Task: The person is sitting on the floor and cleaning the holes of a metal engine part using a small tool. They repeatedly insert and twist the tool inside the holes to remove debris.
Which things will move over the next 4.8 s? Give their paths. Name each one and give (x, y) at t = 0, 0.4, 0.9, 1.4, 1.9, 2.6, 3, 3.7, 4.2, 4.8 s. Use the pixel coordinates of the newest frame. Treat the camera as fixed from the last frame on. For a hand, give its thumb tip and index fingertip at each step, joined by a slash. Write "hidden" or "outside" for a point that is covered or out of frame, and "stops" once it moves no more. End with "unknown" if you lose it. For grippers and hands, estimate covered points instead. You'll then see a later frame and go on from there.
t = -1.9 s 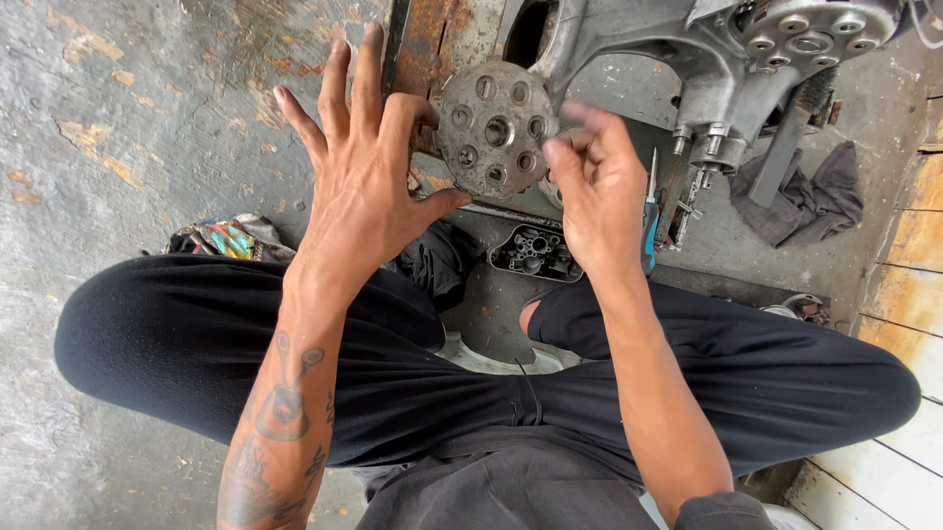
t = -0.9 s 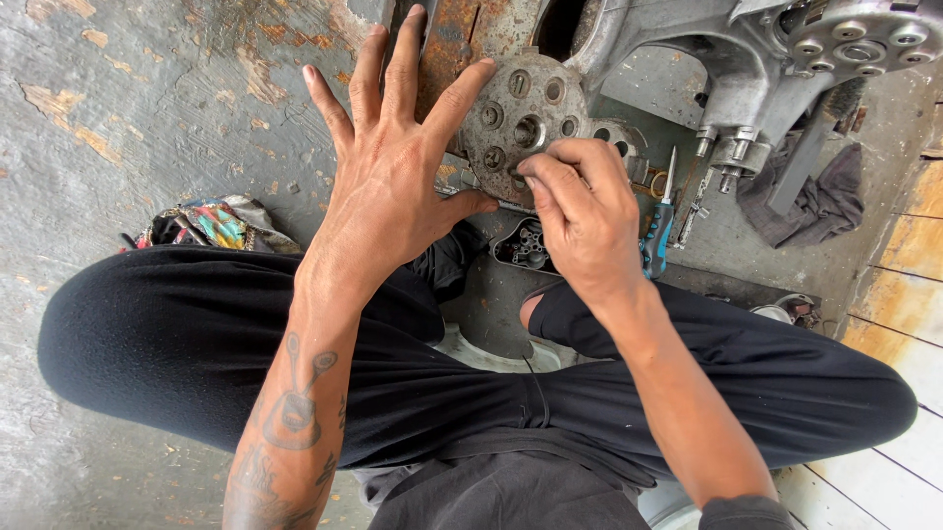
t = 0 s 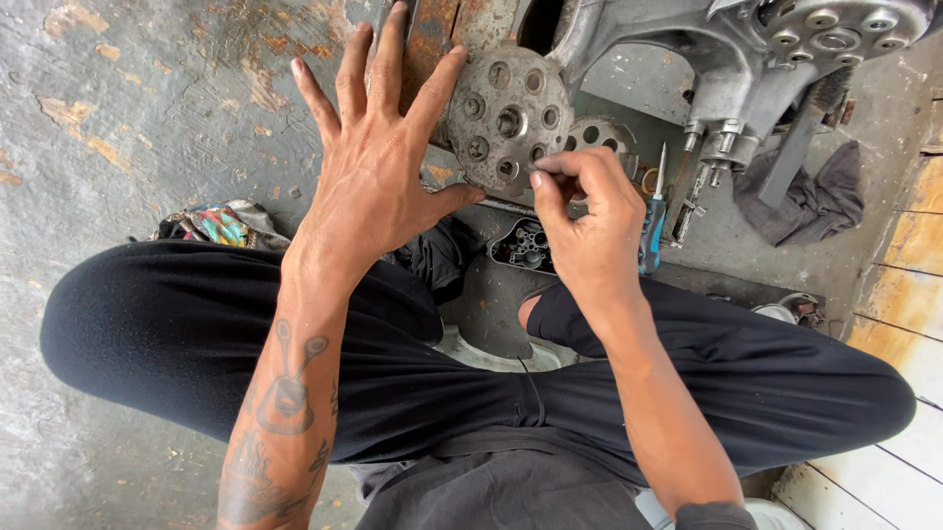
small thin scraping tool: (533, 169) (510, 169) (510, 171) (508, 172) (506, 167) (501, 167) (532, 162) (509, 158) (499, 166) (569, 156)
right hand: (542, 173)/(543, 172) (521, 169)/(521, 164) (523, 168)/(521, 169) (520, 176)/(518, 174) (518, 169)/(518, 171) (504, 156)/(504, 160) (533, 174)/(540, 160) (513, 162)/(515, 162) (505, 171)/(502, 169) (575, 176)/(568, 159)

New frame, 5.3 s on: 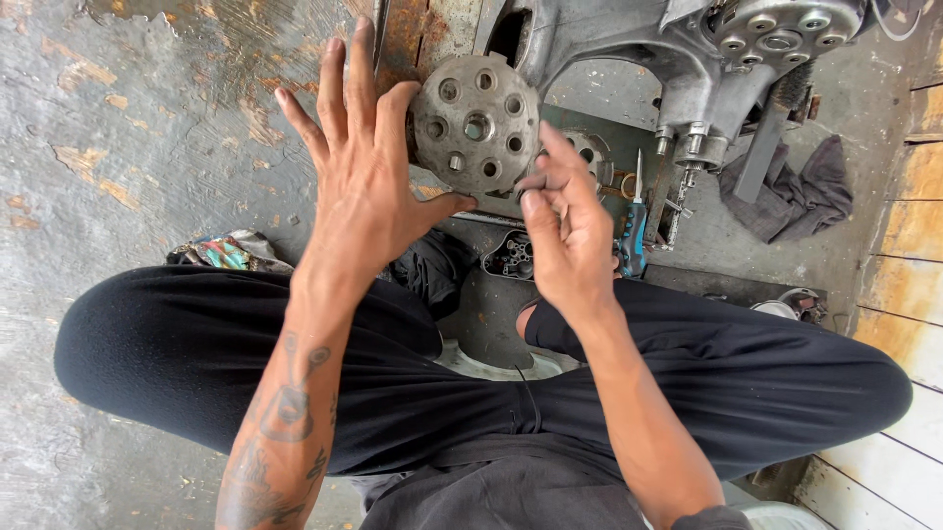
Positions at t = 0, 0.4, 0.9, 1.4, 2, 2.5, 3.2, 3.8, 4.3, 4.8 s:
small thin scraping tool: (520, 190) (530, 138) (476, 162) (470, 164) (462, 163) (471, 168) (523, 191) (535, 144) (495, 150) (453, 148)
left hand: (469, 205)/(415, 95) (475, 209)/(408, 119) (448, 188)/(413, 99) (443, 192)/(412, 101) (446, 190)/(413, 100) (449, 191)/(411, 75) (460, 197)/(417, 83) (503, 226)/(411, 109) (453, 222)/(409, 98) (439, 195)/(414, 101)
right hand: (528, 196)/(520, 180) (539, 140)/(532, 138) (487, 167)/(484, 155) (481, 164)/(482, 158) (470, 154)/(470, 154) (477, 166)/(483, 162) (525, 199)/(529, 193) (540, 151)/(545, 147) (498, 159)/(504, 145) (467, 155)/(466, 145)

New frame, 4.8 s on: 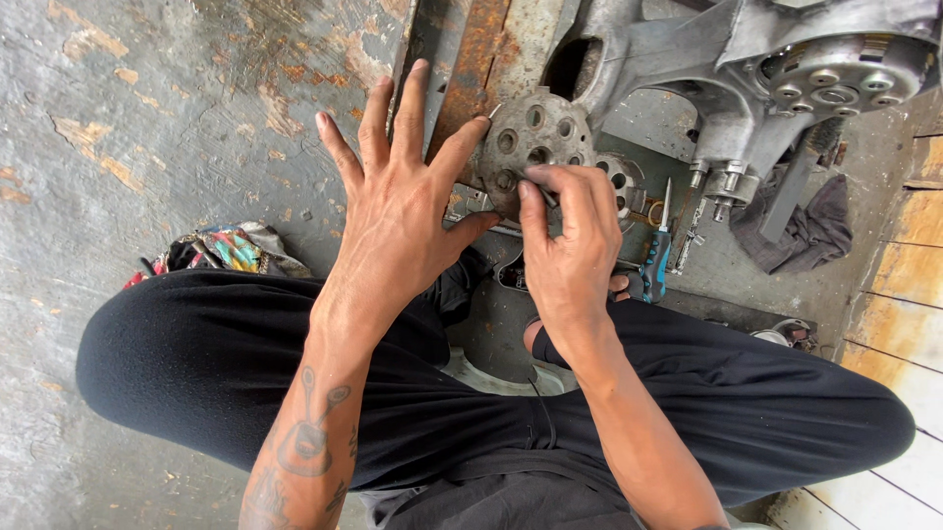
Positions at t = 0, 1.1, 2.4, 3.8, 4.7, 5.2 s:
small thin scraping tool: (517, 177) (509, 188) (515, 178) (510, 174) (598, 177) (627, 189)
left hand: (492, 220)/(481, 124) (486, 221)/(481, 134) (478, 196)/(482, 126) (477, 195)/(481, 129) (566, 244)/(481, 124) (531, 236)/(526, 108)
right hand: (530, 184)/(532, 174) (515, 193)/(518, 189) (521, 181)/(530, 174) (519, 175)/(514, 169) (604, 188)/(600, 182) (634, 194)/(628, 188)

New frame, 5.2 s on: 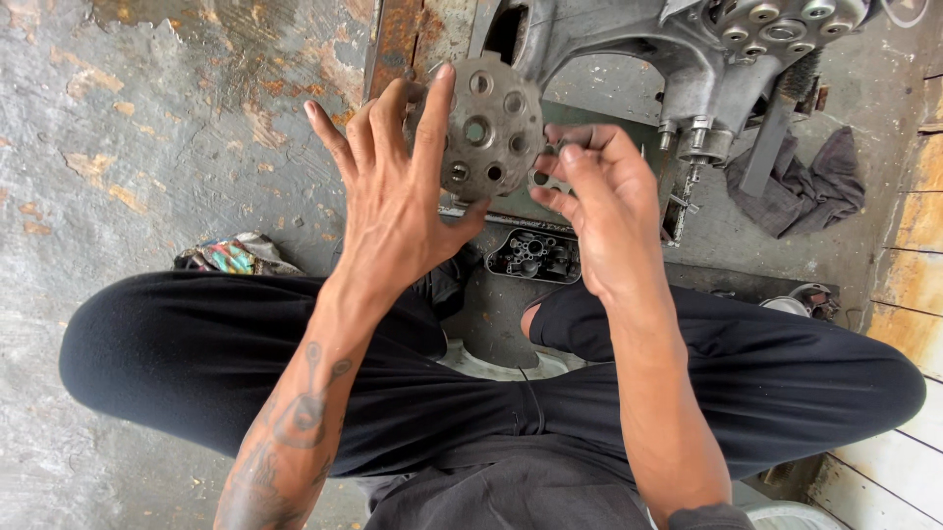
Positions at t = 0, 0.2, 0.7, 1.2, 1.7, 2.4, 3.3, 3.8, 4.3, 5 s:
round metal clutch plate with holes: (477, 130) (473, 138) (475, 139) (470, 135) (471, 139) (470, 137) (477, 135) (472, 151) stops
small thin scraping tool: (558, 144) (541, 164) (513, 112) (506, 114) (509, 127) (510, 118) (539, 150) (522, 138) (514, 138) (507, 145)
left hand: (482, 207)/(442, 74) (468, 211)/(444, 79) (464, 222)/(445, 79) (468, 222)/(445, 78) (467, 221)/(441, 79) (467, 213)/(439, 78) (465, 212)/(459, 84) (457, 225)/(456, 95) stops
right hand: (565, 148)/(561, 143) (549, 170)/(545, 162) (520, 117)/(516, 116) (513, 117)/(511, 116) (513, 131)/(513, 126) (520, 114)/(517, 116) (547, 156)/(542, 146) (530, 147)/(530, 138) (523, 136)/(520, 143) (512, 151)/(511, 142)

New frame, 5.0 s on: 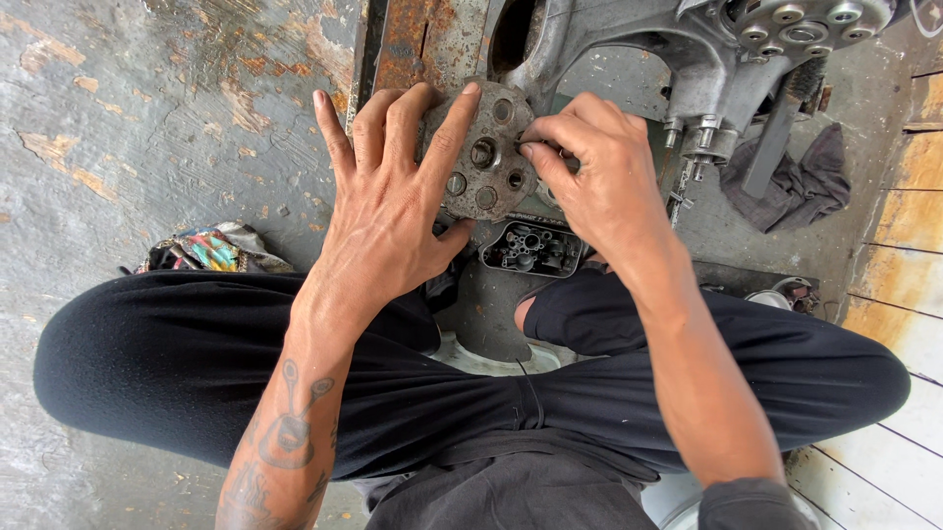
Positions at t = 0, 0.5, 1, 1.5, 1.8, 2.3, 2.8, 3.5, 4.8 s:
small thin scraping tool: (520, 144) (535, 130) (531, 132) stops
right hand: (525, 151)/(525, 142) (544, 129)/(548, 132) (542, 130)/(544, 130) (539, 136)/(542, 140) (542, 133)/(543, 125) (543, 137)/(550, 144) (540, 136)/(543, 122) stops

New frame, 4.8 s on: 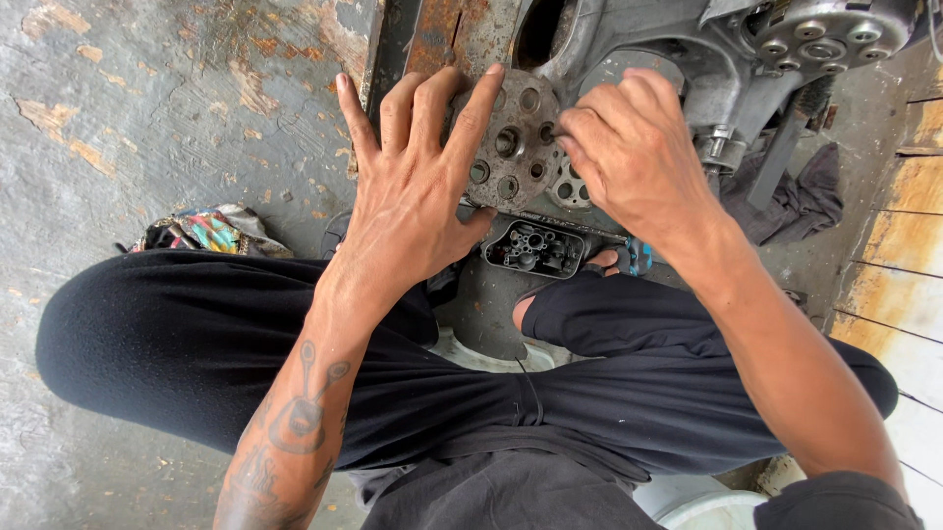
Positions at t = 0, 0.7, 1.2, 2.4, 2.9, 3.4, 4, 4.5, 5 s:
small thin scraping tool: (554, 135) (560, 134) (555, 134) (557, 131) (577, 170) (574, 178) (569, 177) (567, 149) (497, 111)
left hand: (484, 217)/(494, 74) (483, 212)/(496, 73) (486, 217)/(496, 75) (487, 214)/(498, 76) (473, 206)/(490, 70) (515, 217)/(520, 77) (486, 233)/(462, 93) (480, 225)/(466, 81) (484, 225)/(464, 84)
right hand: (564, 132)/(569, 127) (568, 138)/(564, 129) (566, 137)/(566, 134) (564, 130)/(567, 124) (586, 173)/(584, 169) (580, 185)/(575, 179) (575, 185)/(575, 181) (581, 157)/(576, 149) (511, 101)/(509, 100)

